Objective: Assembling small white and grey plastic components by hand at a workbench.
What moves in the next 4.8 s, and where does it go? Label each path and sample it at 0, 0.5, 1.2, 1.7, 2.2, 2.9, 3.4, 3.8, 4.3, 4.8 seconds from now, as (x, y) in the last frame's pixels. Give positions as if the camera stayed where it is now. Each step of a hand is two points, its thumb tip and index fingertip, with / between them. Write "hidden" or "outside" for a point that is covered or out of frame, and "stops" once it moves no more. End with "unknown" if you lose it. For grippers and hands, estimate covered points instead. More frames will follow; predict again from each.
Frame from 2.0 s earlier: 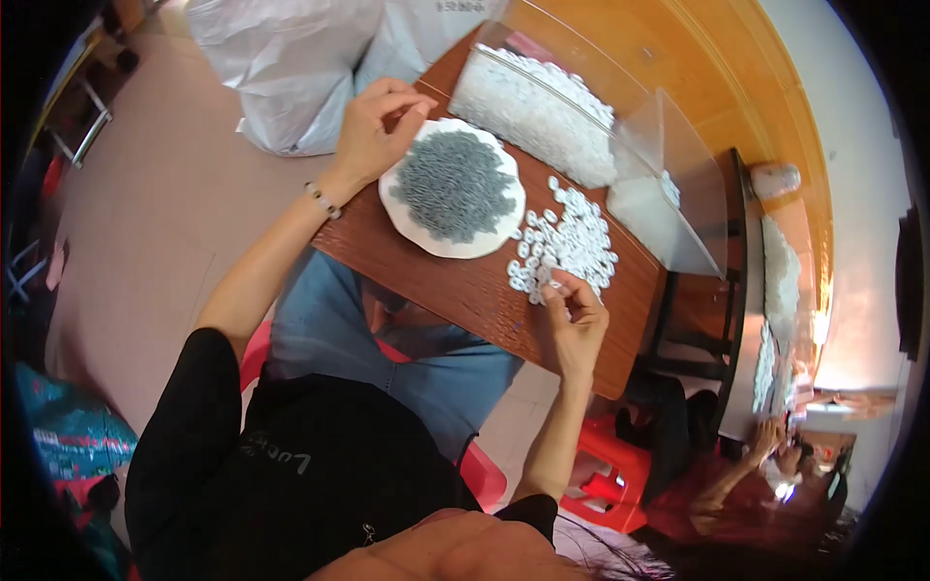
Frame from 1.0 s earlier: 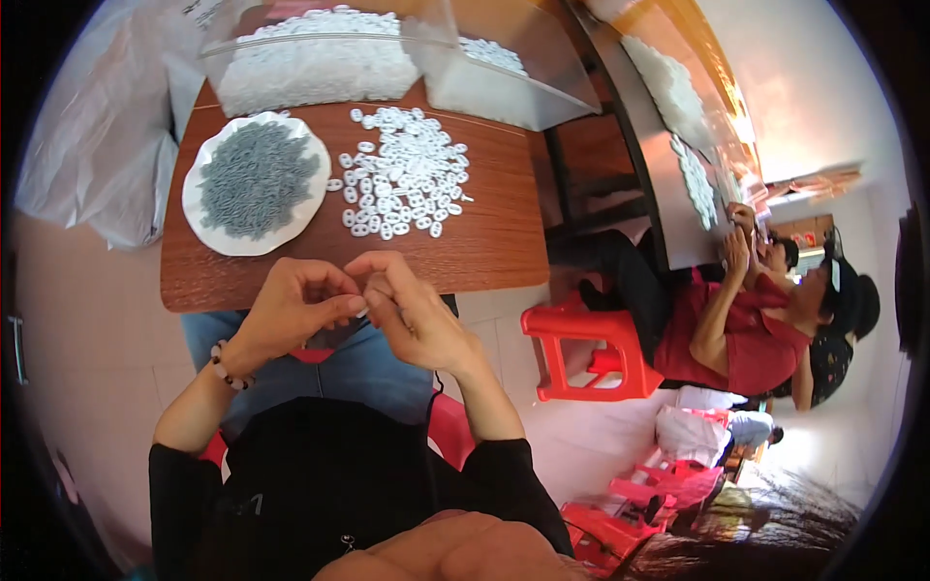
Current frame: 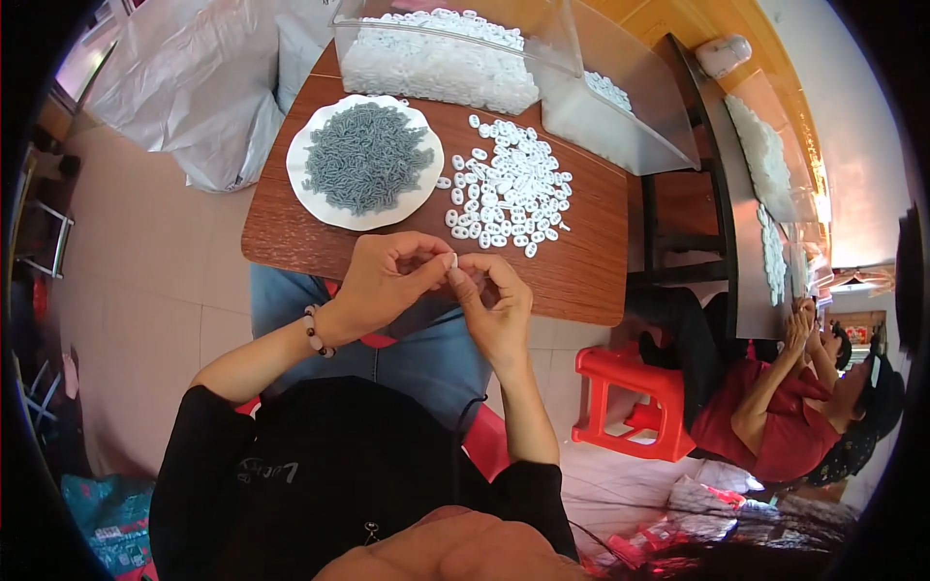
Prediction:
white plastic toggle plunger: (453, 261) (455, 260) (461, 263) (461, 261) (460, 262) (455, 262) (454, 263) (457, 262) (460, 280) (451, 282)
small grey spring: hidden hidden hidden hidden (366, 136) (372, 128) (376, 124) (390, 142) (444, 276) (441, 279)
left hand: (449, 261)/(453, 257) (447, 260)/(451, 256) (444, 264)/(448, 257) (355, 161)/(354, 146) (360, 139)/(359, 139) (372, 127)/(372, 128) (377, 129)/(375, 130) (386, 144)/(384, 151) (426, 276)/(429, 278) (424, 278)/(424, 281)
right hand: (454, 271)/(457, 265) (457, 271)/(457, 263) (464, 269)/(463, 273) (465, 266)/(465, 272) (462, 267)/(462, 274) (459, 268)/(459, 273) (457, 268)/(457, 274) (461, 268)/(461, 274) (465, 285)/(466, 289) (457, 288)/(460, 291)

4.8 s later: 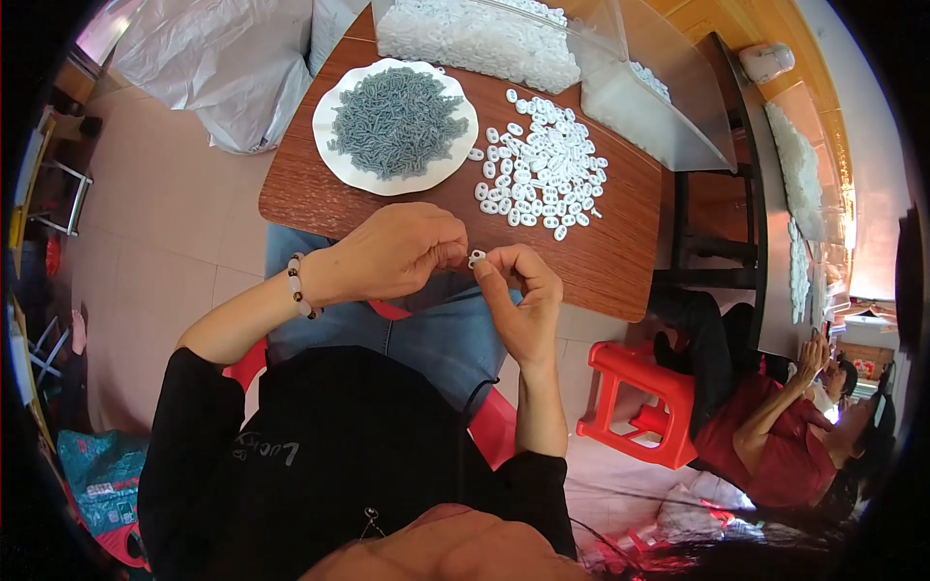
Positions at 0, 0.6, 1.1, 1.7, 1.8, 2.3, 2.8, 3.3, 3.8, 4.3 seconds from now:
white plastic toggle plunger: (477, 259) (472, 261) (479, 255) (485, 246) (485, 246) (480, 248) (475, 251) (491, 245) (496, 245) (487, 246)
small grey spring: (466, 254) (464, 255) (469, 250) (473, 241) (475, 242) (473, 246) (469, 248) (480, 239) stops
left hand: (449, 252)/(449, 254) (440, 256)/(446, 260) (454, 253)/(452, 254) (466, 229)/(463, 249) (466, 234)/(464, 245) (466, 244)/(465, 247) (462, 246)/(466, 250) (437, 214)/(449, 222) (453, 228)/(453, 234) (471, 242)/(469, 248)
right hand: (482, 265)/(485, 268) (479, 265)/(482, 269) (482, 259)/(484, 263) (488, 252)/(487, 255) (487, 252)/(486, 256) (483, 255)/(483, 259) (480, 256)/(480, 258) (493, 250)/(493, 256) (500, 252)/(497, 256) (490, 254)/(490, 258)

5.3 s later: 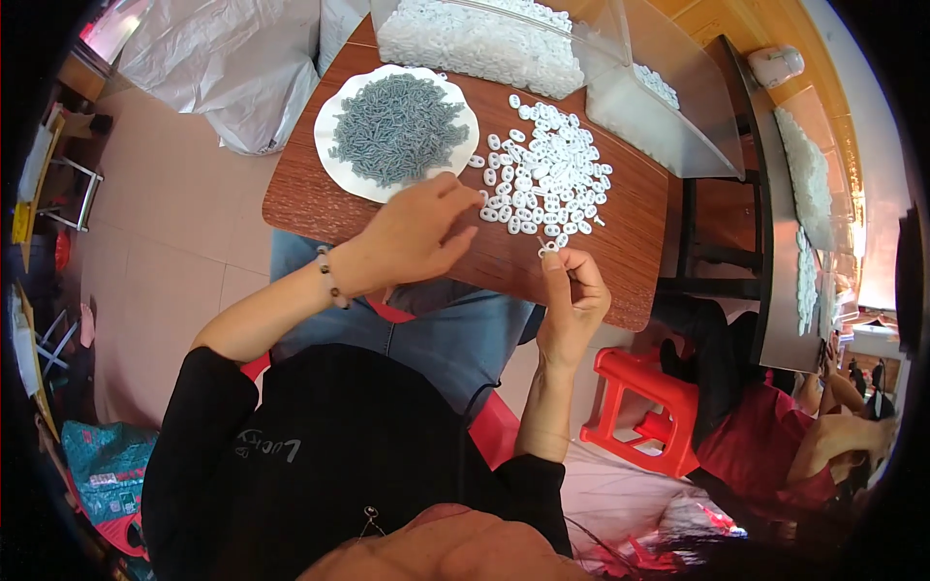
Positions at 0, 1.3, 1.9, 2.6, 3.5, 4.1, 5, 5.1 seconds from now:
white plastic toggle plunger: (549, 251) (477, 260) (467, 253) (469, 261) (465, 272) stops
small grey spring: (541, 241) (467, 254) (456, 246) (458, 254) (453, 264) stops
white oval toggle shell: hidden (465, 281) (459, 263) (444, 263) (444, 253) (445, 255) (452, 263) (452, 262)
left hand: (468, 226)/(472, 209) (464, 268)/(473, 267) (451, 262)/(462, 256) (432, 254)/(448, 248) (429, 249)/(445, 247) (433, 256)/(443, 246) (440, 262)/(449, 256) (440, 261)/(449, 256)
right hand: (550, 257)/(547, 262) (482, 264)/(477, 267) (471, 262)/(465, 265) (472, 267)/(469, 270) (466, 279)/(473, 282) stops

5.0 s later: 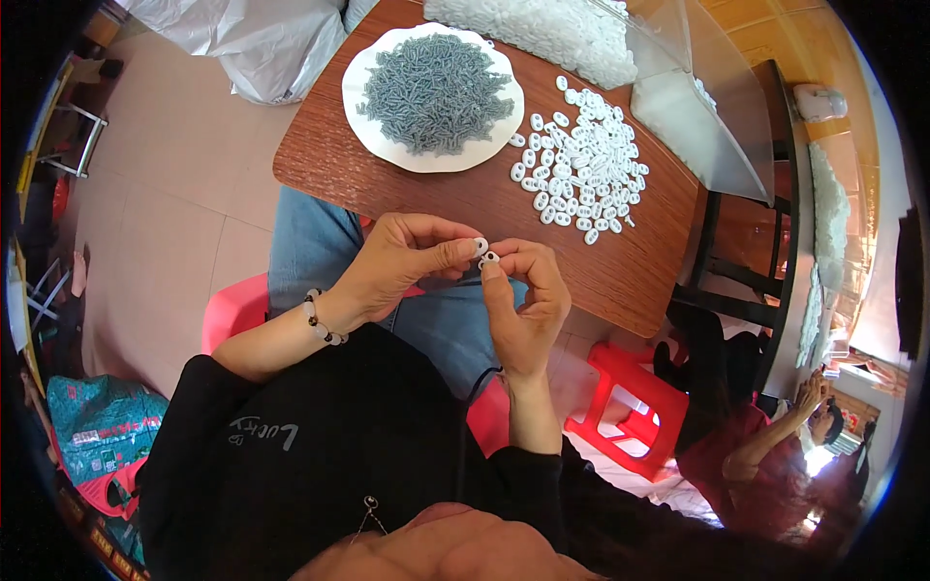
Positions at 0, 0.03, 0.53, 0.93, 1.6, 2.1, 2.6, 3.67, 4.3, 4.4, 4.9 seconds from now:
white plastic toggle plunger: (490, 260) (490, 259) (503, 275) (494, 263) (484, 290) (491, 284) (483, 281) hidden hidden hidden hidden
white oval toggle shell: (480, 247) (480, 246) (500, 267) (494, 252) (487, 280) (490, 279) (485, 274) hidden hidden hidden hidden
white oval toggle shell: hidden hidden hidden hidden hidden hidden hidden hidden (574, 177) (574, 177) (513, 235)
left hand: (468, 244)/(477, 239) (468, 243)/(477, 239) (488, 270)/(496, 260) (480, 251)/(492, 245) (476, 276)/(483, 275) (482, 269)/(493, 268) (475, 271)/(480, 278) (471, 261)/(478, 283) (457, 273)/(459, 293) (457, 272)/(458, 292) (474, 248)/(484, 263)
right hand: (492, 269)/(497, 271) (492, 268)/(496, 270) (505, 282)/(512, 287) (491, 274)/(506, 265) (469, 301)/(479, 246) (486, 284)/(482, 260) (496, 279)/(484, 260) (728, 105)/(741, 101) (589, 188)/(585, 172) (586, 188)/(581, 173) (511, 251)/(519, 222)

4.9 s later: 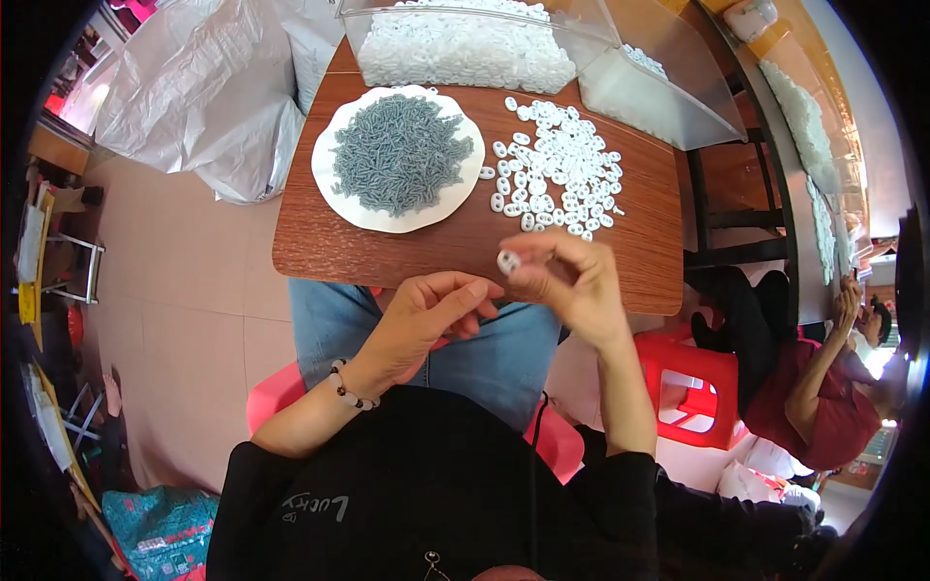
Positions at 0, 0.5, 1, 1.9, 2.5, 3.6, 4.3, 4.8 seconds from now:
white oval toggle shell: (509, 263) (445, 297) (415, 278) (406, 246) hidden hidden hidden hidden
small grey spring: hidden hidden hidden (435, 172) (451, 311) (467, 314) stops
white plastic toggle plunger: hidden hidden hidden hidden hidden (596, 183) (585, 170) (551, 238)
left hand: (477, 286)/(491, 297) (443, 298)/(451, 316) (416, 281)/(433, 285) (407, 208)/(433, 224) (439, 302)/(443, 312) (458, 309)/(463, 321) stops
right hand: (512, 279)/(511, 249) (478, 238)/(477, 213) (438, 176)/(441, 166) (449, 172)/(450, 170) (488, 292)/(489, 278) (596, 187)/(604, 180) (590, 174)/(594, 174) (553, 251)/(554, 244)

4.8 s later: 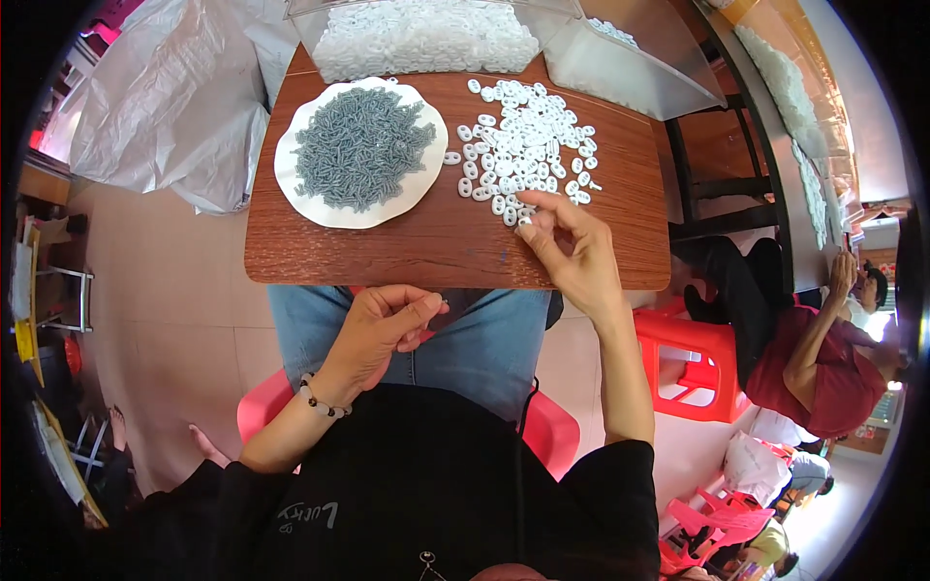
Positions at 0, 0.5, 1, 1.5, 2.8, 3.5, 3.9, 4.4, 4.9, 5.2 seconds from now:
small grey spring: (443, 301) (453, 295) (458, 279) (454, 283) (456, 284) (459, 291) (457, 293) (456, 292) (456, 291) (460, 284)
white plastic toggle plunger: (525, 221) (496, 260) (469, 271) (465, 282) (465, 283) (467, 287) (463, 290) (461, 291) (462, 288) (473, 280)
left hand: (434, 300)/(441, 312) (444, 294)/(452, 304) (447, 279)/(459, 294) (446, 283)/(455, 293) (445, 283)/(454, 293) (450, 294)/(453, 301) (449, 295)/(448, 299) (452, 296)/(449, 300) (455, 294)/(455, 299) (432, 275)/(454, 299)
right hand: (527, 234)/(529, 227) (503, 263)/(503, 258) (476, 279)/(474, 266) (474, 288)/(469, 272) (471, 290)/(468, 281) (476, 290)/(475, 285) (471, 294)/(470, 291) (469, 296)/(467, 291) (469, 293)/(466, 289) (478, 286)/(474, 280)

